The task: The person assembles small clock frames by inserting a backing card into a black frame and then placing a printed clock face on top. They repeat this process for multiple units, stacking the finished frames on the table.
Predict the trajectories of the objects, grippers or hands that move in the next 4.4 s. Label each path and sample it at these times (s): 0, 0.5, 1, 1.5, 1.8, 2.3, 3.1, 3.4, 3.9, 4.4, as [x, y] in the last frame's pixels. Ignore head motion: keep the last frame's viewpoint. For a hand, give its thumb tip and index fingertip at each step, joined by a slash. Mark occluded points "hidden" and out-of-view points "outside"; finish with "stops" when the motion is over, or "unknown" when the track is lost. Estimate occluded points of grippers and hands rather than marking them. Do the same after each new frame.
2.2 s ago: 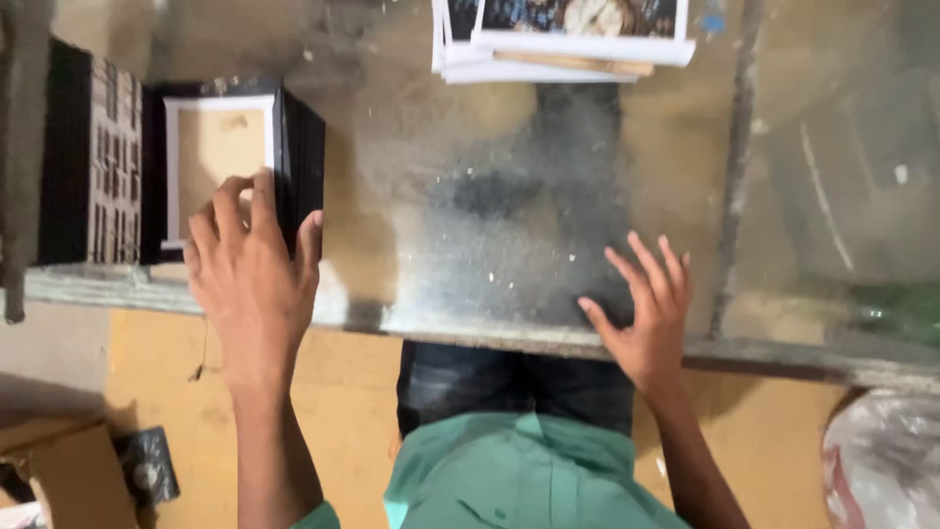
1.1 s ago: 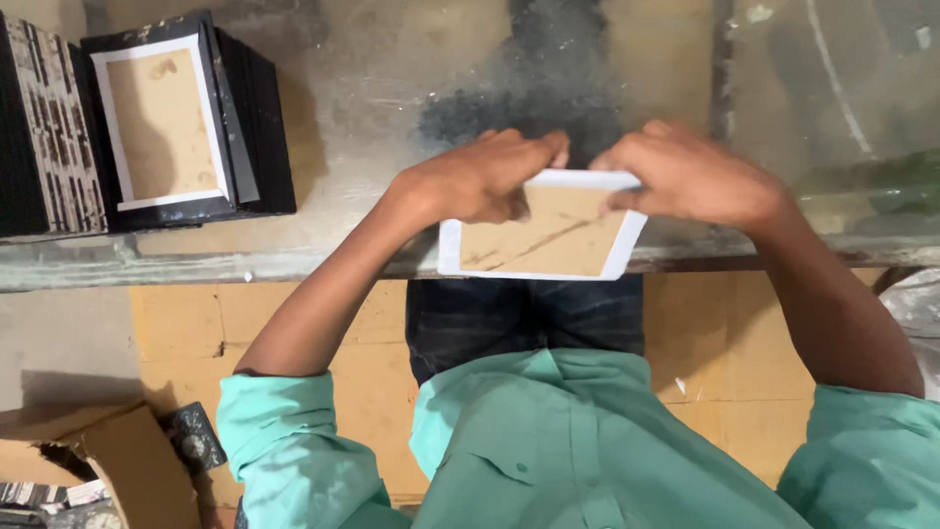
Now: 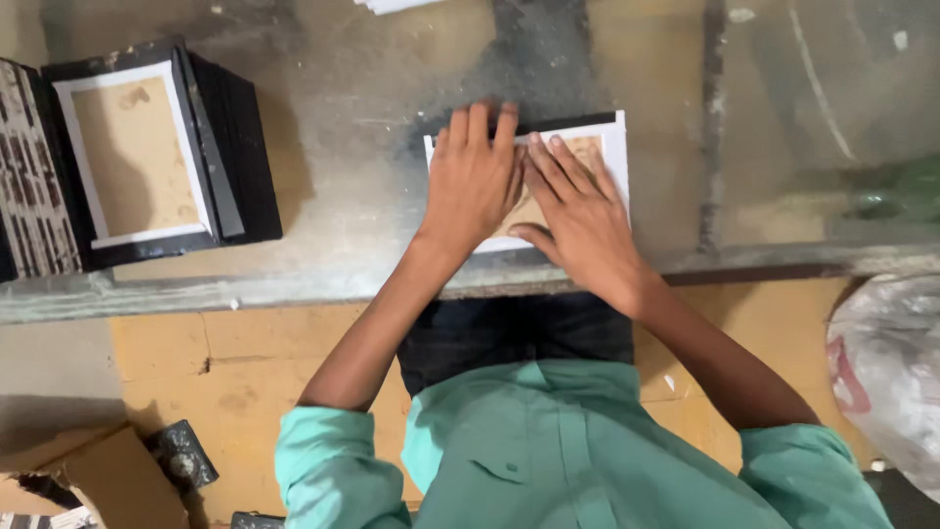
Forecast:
clock-print cover board with streak-stained back: [526, 184] [579, 148] [583, 162] [566, 193] [564, 202] [561, 209] [566, 190] [569, 210] [556, 212] [558, 219]
left hand: [517, 162]/[504, 123] [526, 152]/[539, 148] [498, 68]/[510, 88] [516, 181]/[553, 145] [519, 197]/[546, 164] [511, 175]/[525, 130] [530, 213]/[526, 203] [540, 170]/[551, 146] [521, 115]/[543, 134] [547, 136]/[552, 127]
right hand: [525, 237]/[550, 152] [599, 213]/[616, 167] [604, 216]/[600, 199] [607, 181]/[607, 148] [582, 188]/[579, 150] [570, 230]/[625, 154] [629, 202]/[682, 150] [647, 134]/[618, 143] [634, 125]/[603, 123] [613, 143]/[613, 116]

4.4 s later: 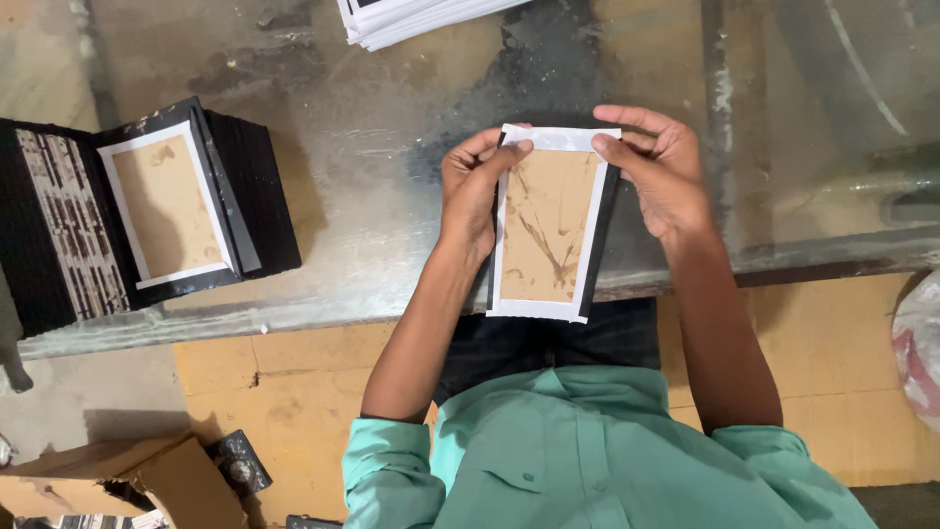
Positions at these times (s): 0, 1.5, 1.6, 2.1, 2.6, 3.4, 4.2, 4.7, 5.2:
clock-print cover board with streak-stained back: [548, 223] [550, 232] [540, 237] [539, 250] [540, 249] [536, 249] [539, 262] [575, 214] [543, 226]
left hand: [526, 142]/[531, 132] [513, 174]/[527, 156] [508, 173]/[524, 160] [528, 213]/[539, 155] [530, 191]/[541, 172] [592, 106]/[616, 59] [601, 183]/[558, 189] [524, 243]/[522, 184] [478, 163]/[507, 169]
right hand: [598, 141]/[597, 112] [620, 151]/[614, 102] [610, 171]/[612, 102] [577, 190]/[585, 161] [553, 251]/[548, 171] [533, 269]/[626, 157] [536, 307]/[625, 190] [620, 187]/[622, 160] [597, 142]/[577, 158]

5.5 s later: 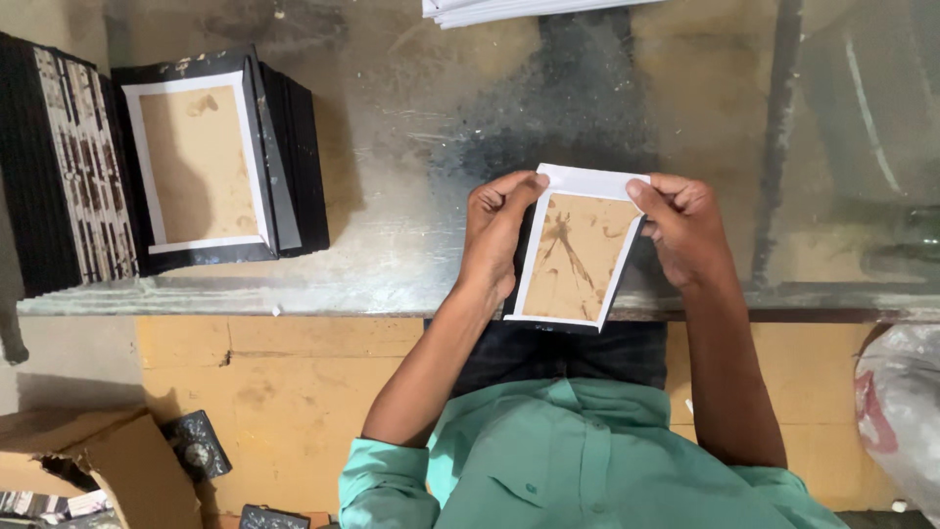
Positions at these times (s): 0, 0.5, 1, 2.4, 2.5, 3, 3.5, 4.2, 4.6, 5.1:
clock-print cover board with streak-stained back: [577, 250] [573, 241] [567, 248] [557, 252] [551, 254] [547, 257] [457, 169] [164, 150] stops
left hand: [543, 180]/[556, 185] [528, 183]/[540, 166] [547, 218]/[560, 147] [599, 149]/[649, 115] [604, 153]/[653, 110] [637, 152]/[644, 118] [422, 218]/[423, 184] [328, 309]/[284, 276] [321, 294]/[297, 270] [427, 157]/[430, 136]
right hand: [633, 185]/[620, 193] [646, 202]/[622, 172] [608, 190]/[607, 174] [584, 252]/[601, 211] [581, 257]/[609, 201] [563, 267]/[675, 174] [580, 263]/[695, 202] [344, 206]/[405, 121] [308, 180]/[380, 82] [632, 212]/[742, 181]

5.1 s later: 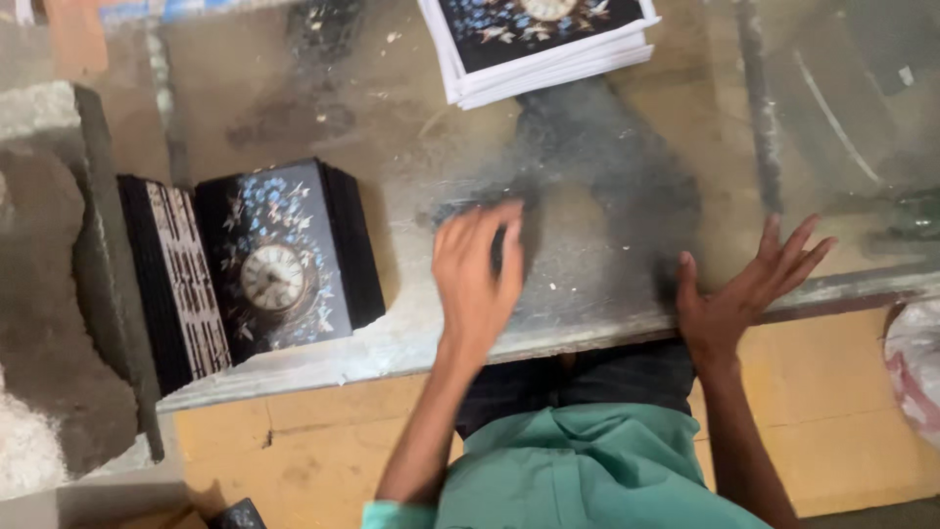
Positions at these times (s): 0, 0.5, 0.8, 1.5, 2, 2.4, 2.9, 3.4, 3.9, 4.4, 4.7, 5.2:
clock-print cover board with lightly spotted back: [538, 19] [538, 19] [538, 19] [538, 19] [538, 19] [538, 19] [556, 8] outside outside outside outside [655, 246]
left hand: [509, 233]/[510, 215] [640, 10]/[632, 2] [659, 15]/outside outside [539, 70]/[549, 58] [532, 123]/[539, 88] [532, 131]/[534, 111] [538, 131]/[536, 101] [537, 133]/[538, 114] [546, 136]/[546, 109] [516, 151]/[463, 71] [602, 294]/[641, 230]
right hand: [678, 251]/[773, 214] [692, 253]/[767, 216] [702, 259]/[765, 222] [720, 254]/[768, 219] [726, 258]/[761, 228] [663, 154]/[673, 121] [493, 84]/[489, 58] [497, 68]/[497, 56] [497, 32]/[502, 22] outside outside [920, 121]/[741, 157]

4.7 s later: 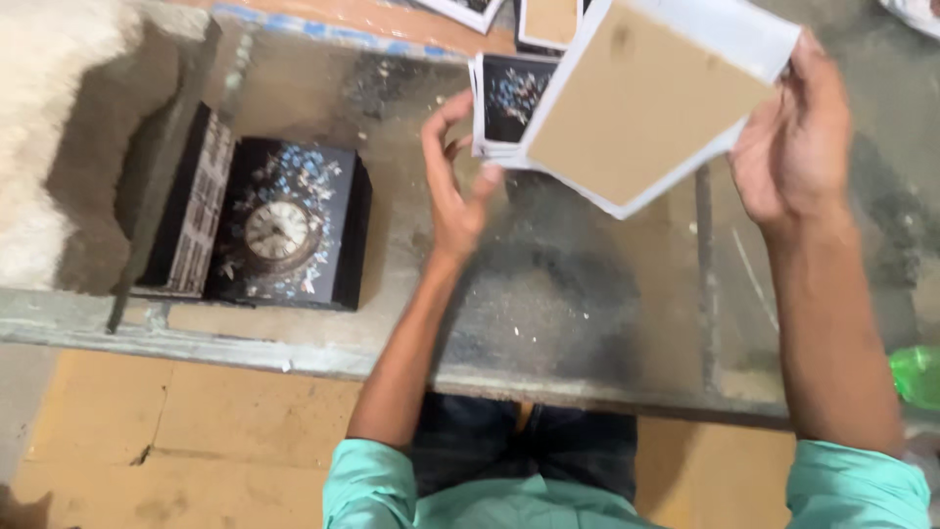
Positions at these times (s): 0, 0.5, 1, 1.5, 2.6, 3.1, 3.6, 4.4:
clock-print cover board with lightly spotted back: [654, 100] [604, 305] [552, 311] [546, 298] [575, 264] [562, 332] [568, 304] [551, 305]
left hand: [507, 169]/[483, 102] [548, 313]/[590, 271] [517, 278]/[542, 264] [512, 286]/[537, 259] [545, 268]/[537, 266] [526, 310]/[570, 286] [529, 276]/[541, 258] [519, 291]/[536, 272]
right hand: [808, 57]/[763, 52] [793, 225]/[675, 237] [603, 290]/[593, 263] [568, 298]/[572, 259] [588, 311]/[589, 283] [601, 312]/[593, 291] [615, 284]/[606, 264] [540, 312]/[547, 283]

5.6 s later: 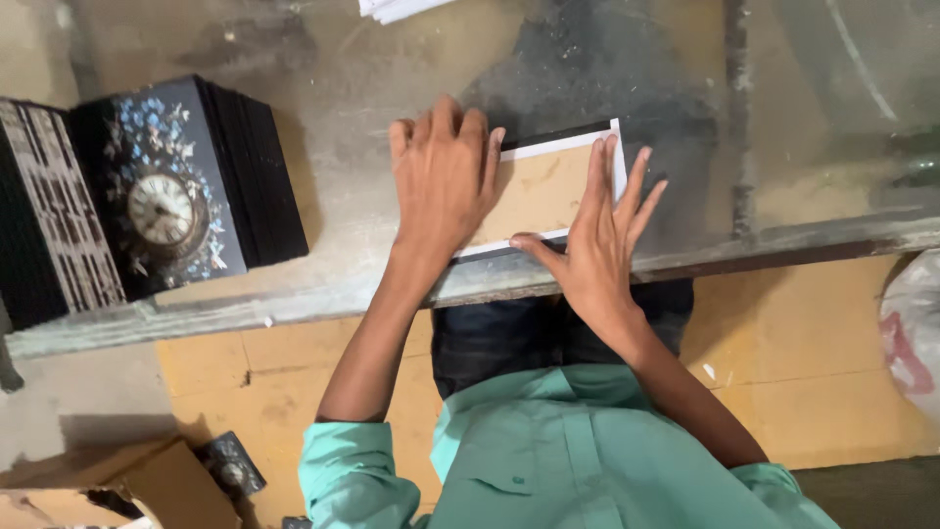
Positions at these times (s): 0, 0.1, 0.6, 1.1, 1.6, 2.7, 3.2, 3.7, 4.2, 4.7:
clock-print cover board with lightly spotted back: [532, 191] [535, 183] [560, 195] [556, 192] [541, 206] [515, 224] [514, 232] [517, 224] [502, 232] [543, 10]
left hand: [506, 137]/[484, 133] [517, 129]/[488, 123] [524, 183]/[541, 164] [501, 142]/[528, 135] [468, 113]/[502, 130] [496, 186]/[501, 137] [469, 84]/[474, 65] [567, 95]/[590, 43] [555, 77]/[544, 56] [460, 128]/[460, 140]
right hand: [508, 237]/[596, 146] [510, 236]/[609, 145] [606, 168]/[603, 136] [624, 83]/[594, 105] [588, 113]/[586, 111] [544, 179]/[541, 130] [520, 236]/[510, 168] [516, 238]/[587, 139] [496, 271]/[570, 164] [611, 196]/[729, 131]

